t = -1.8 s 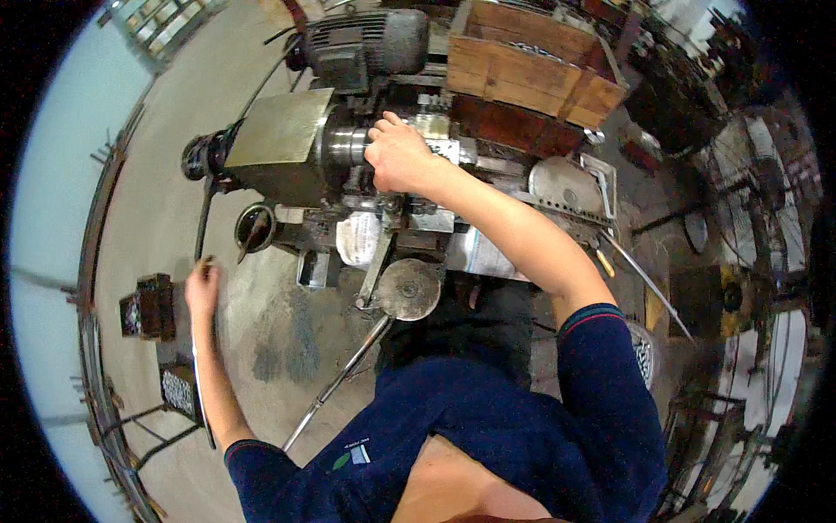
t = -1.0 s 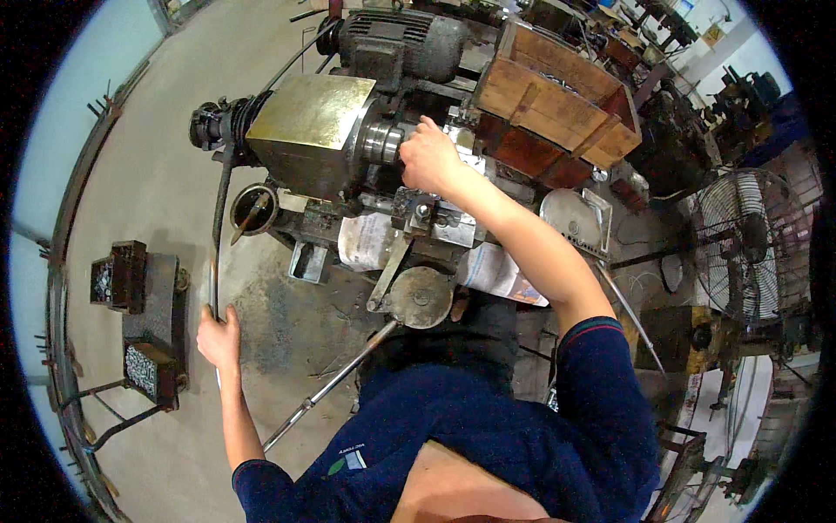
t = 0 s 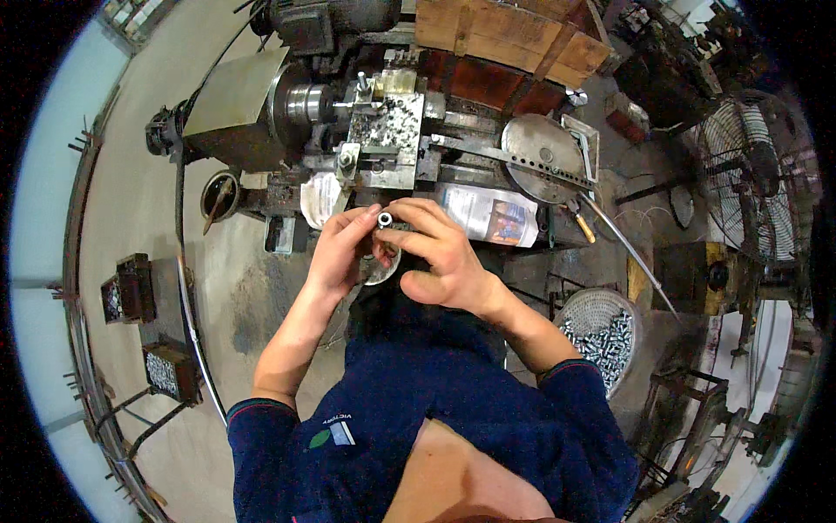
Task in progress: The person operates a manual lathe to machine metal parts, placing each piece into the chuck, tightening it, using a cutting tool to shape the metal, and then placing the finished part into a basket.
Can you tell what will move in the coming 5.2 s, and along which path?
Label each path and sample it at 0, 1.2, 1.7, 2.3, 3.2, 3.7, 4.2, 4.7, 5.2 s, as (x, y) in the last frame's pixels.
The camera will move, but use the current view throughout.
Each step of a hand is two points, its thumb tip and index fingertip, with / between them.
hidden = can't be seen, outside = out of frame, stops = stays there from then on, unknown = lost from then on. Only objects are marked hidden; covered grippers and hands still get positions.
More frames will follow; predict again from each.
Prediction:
long curved clamping lever: (182, 268) (182, 268) (176, 265) (181, 254) (154, 301) (154, 301) (154, 301) (183, 289) (147, 281)
small metal sleeve: (385, 220) (480, 61) hidden hidden hidden hidden hidden hidden hidden
small metal sleeve: hidden hidden hidden (553, 318) (535, 240) (370, 219) (340, 137) (336, 106) (341, 102)
left hand: (371, 206)/(386, 224) (230, 237)/(234, 227) (173, 268)/(178, 267) (180, 259)/(187, 256) (314, 214)/(310, 199) (364, 223)/(364, 233) (240, 213)/(235, 193) (206, 308)/(204, 309) (149, 308)/(146, 305)
right hand: (405, 274)/(388, 231) (483, 98)/(475, 75) (579, 173)/(586, 143) (557, 318)/(561, 319) (544, 264)/(543, 236) (396, 262)/(369, 234) (356, 150)/(344, 131) (346, 126)/(345, 115) (342, 125)/(347, 115)

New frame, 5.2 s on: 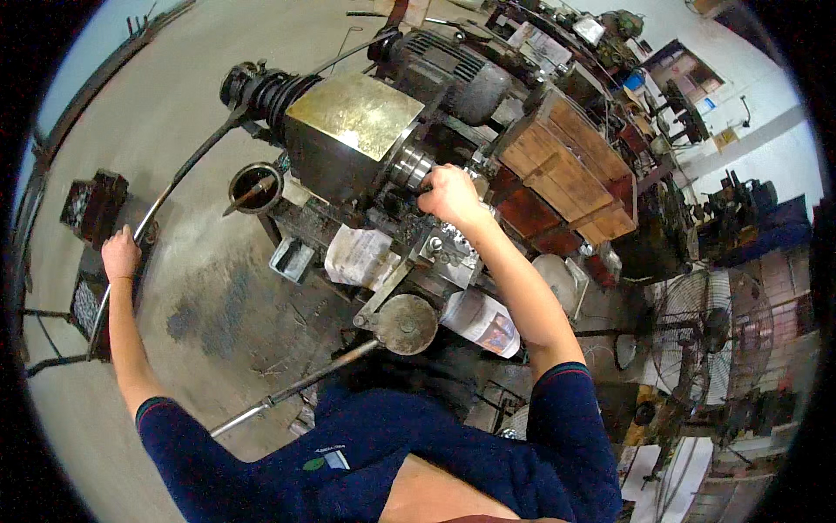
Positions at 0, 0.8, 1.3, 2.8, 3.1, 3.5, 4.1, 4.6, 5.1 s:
long curved clamping lever: (146, 220) (179, 212) (179, 212) (179, 212) (179, 212) (179, 212) (203, 239) (190, 224) (189, 208)
steel lever on large disc: (593, 389) (593, 389) (552, 391) (590, 385) stops
lathe tool carriage: (453, 242) (453, 242) (441, 220) (457, 230) stops
short black switch handle: hidden (273, 233) (312, 253) (286, 249) stops
small metal sleeve: (431, 179) (422, 179) (422, 179) (422, 179) (422, 179) (420, 174) (469, 173) hidden hidden
left hand: (127, 245)/(126, 239) (269, 249)/(269, 239) (322, 373)/(322, 352) (290, 253)/(275, 253) (282, 259)/(272, 250) (160, 192)/(153, 192) (204, 272)/(191, 278) (186, 244)/(189, 244) (188, 232)/(188, 231)
right hand: (424, 200)/(430, 193) (561, 342)/(572, 323) (543, 429)/(552, 429) (521, 396)/(533, 387) (548, 339)/(558, 323) (426, 208)/(432, 193) (480, 191)/(488, 184) (591, 313)/(605, 293) (501, 438)/(504, 435)

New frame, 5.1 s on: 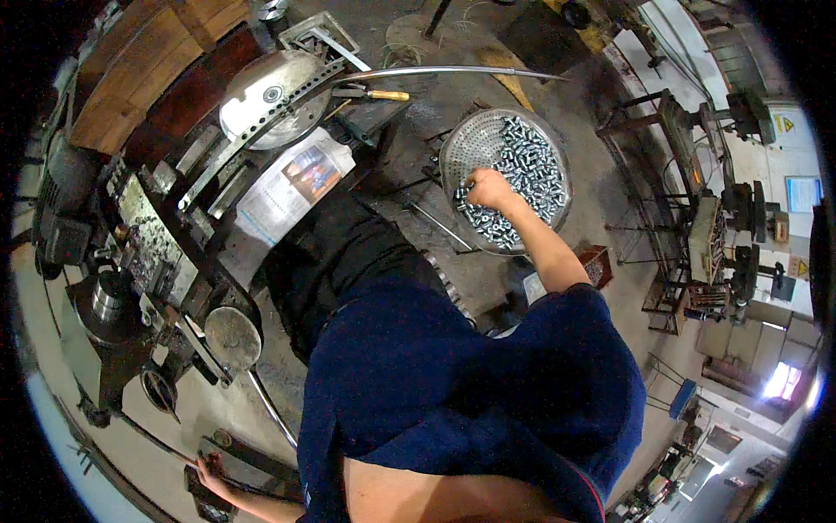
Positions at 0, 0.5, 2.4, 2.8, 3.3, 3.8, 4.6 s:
long curved clamping lever: (183, 458) (170, 459) (209, 470) (199, 484) (184, 477) stops
steel lever on large disc: (457, 71) (457, 71) (457, 71) (457, 71) (457, 71) (457, 71) (433, 135)
small metal sleeve: (469, 184) (387, 148) (120, 271) stops
left hand: (199, 458)/(200, 454) (176, 446)/(164, 434) (230, 472)/(234, 468) (225, 493)/(222, 494) (209, 401)/(203, 403) (214, 382)/(208, 383) (292, 395)/(284, 386)
right hand: (472, 193)/(472, 186) (413, 162)/(392, 148) (143, 277)/(134, 269) (138, 277)/(131, 268) (163, 415)/(137, 435) (240, 504)/(218, 491) (481, 168)/(487, 156)

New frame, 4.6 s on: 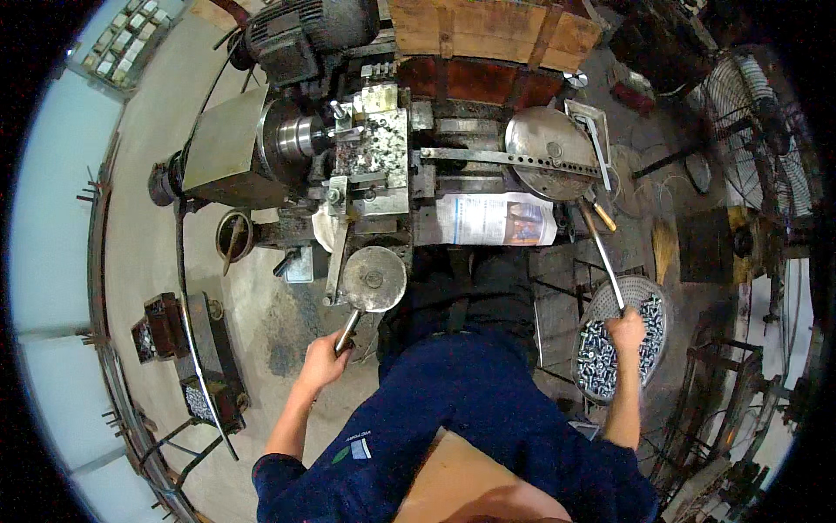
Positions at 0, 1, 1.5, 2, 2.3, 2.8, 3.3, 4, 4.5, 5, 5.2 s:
long curved clamping lever: (184, 307) (184, 307) (184, 307) (184, 307) (184, 307) (184, 307) (190, 313) (208, 313) (203, 308) (198, 294) (198, 289)
steel lever on small disc: (338, 350) (331, 359) (329, 366) stops
steel lever on large disc: (610, 272) (645, 248) (658, 236) stops
small metal sleeve: (321, 135) (321, 135) (321, 135) (321, 135) (321, 135) (321, 135) (320, 132) (340, 88) hidden hidden hidden
left hand: (350, 350)/(351, 339) (353, 350)/(353, 340) (286, 272)/(274, 267) (302, 268)/(292, 268) (293, 278)/(287, 273) (183, 314)/(177, 308) (191, 333)/(197, 339) (232, 338)/(227, 347) (214, 318)/(216, 317) (211, 307)/(212, 309) (212, 303)/(215, 311)
right hand: (615, 320)/(625, 315) (652, 270)/(661, 270) (581, 287)/(597, 262) (550, 267)/(552, 245) (390, 321)/(368, 293) (257, 434)/(223, 428) (335, 154)/(331, 140) (353, 114)/(356, 100) (556, 143)/(551, 110) (609, 338)/(614, 337) (607, 342)/(613, 337)

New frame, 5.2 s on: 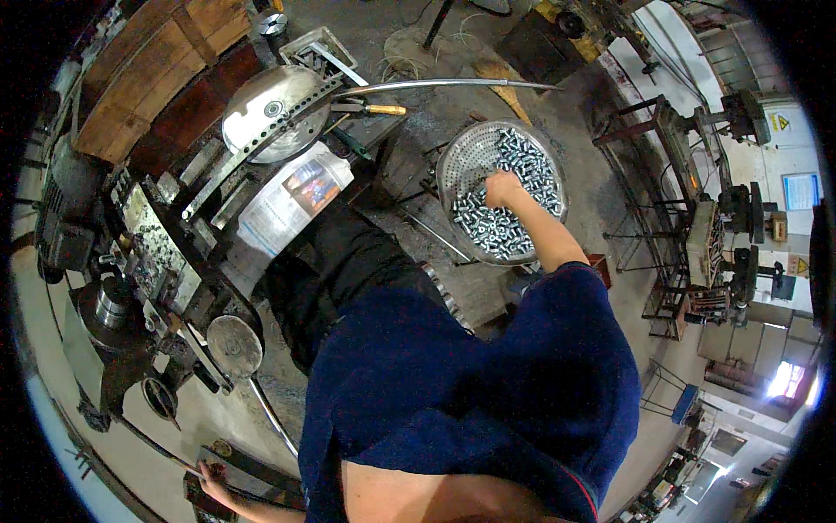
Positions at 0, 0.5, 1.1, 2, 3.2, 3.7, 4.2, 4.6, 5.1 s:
long curved clamping lever: (183, 463) (182, 480) (182, 480) (207, 474) (184, 490) (185, 482) stops
steel lever on large disc: (451, 82) (451, 82) (451, 82) (451, 82) (451, 82) (451, 82) (444, 118) (414, 178) (428, 149)
lathe tool carriage: (157, 246) (157, 246) (157, 246) (157, 246) (157, 246) (157, 246) (177, 247) (170, 251) (169, 260)
small metal sleeve: (489, 191) (348, 190) (206, 309) (132, 263) (125, 273) (129, 282) stops
left hand: (200, 462)/(209, 464) (159, 441)/(154, 429) (183, 337)/(202, 337) (237, 472)/(232, 475) (204, 489)/(198, 493) (213, 387)/(208, 385) (274, 415)/(262, 404) (287, 399)/(286, 396) (288, 402)/(285, 396)
right hand: (491, 200)/(494, 191) (383, 216)/(353, 203) (230, 355)/(199, 350) (145, 283)/(138, 275) (140, 292)/(125, 290) (335, 127)/(315, 107) (473, 140)/(479, 126) (449, 227)/(458, 214) (465, 177)/(478, 171)

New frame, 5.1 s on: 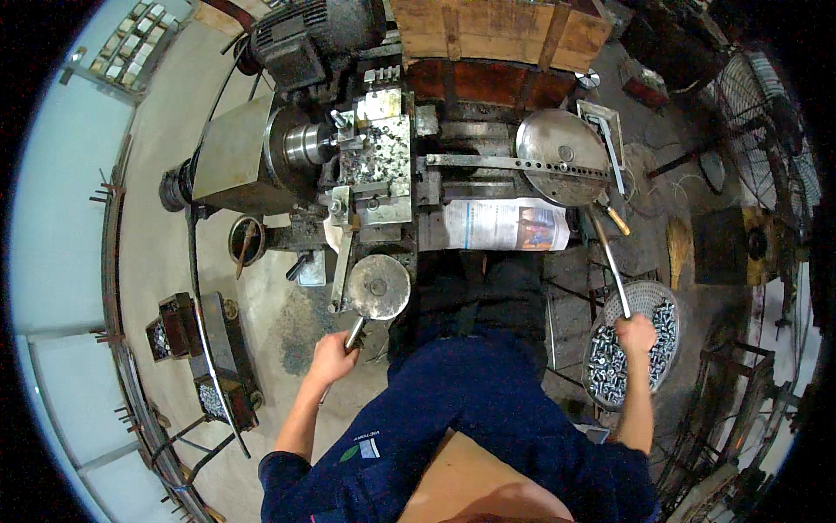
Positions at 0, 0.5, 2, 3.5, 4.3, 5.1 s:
long curved clamping lever: (199, 311) (199, 311) (209, 307) (209, 295) (209, 322) (209, 322)
steel lever on large disc: (617, 277) (667, 237) stops
small metal sleeve: hidden hidden hidden (610, 329) (467, 244) (328, 192)
left hand: (355, 349)/(357, 343) (323, 312)/(328, 308) (225, 319)/(219, 329) (222, 306)/(223, 306) (349, 243)/(364, 240) (283, 252)/(289, 239)
right hand: (623, 321)/(633, 324) (647, 254)/(671, 231) (337, 166)/(336, 157) (615, 327)/(622, 329) (501, 279)/(480, 257) (358, 217)/(347, 202)

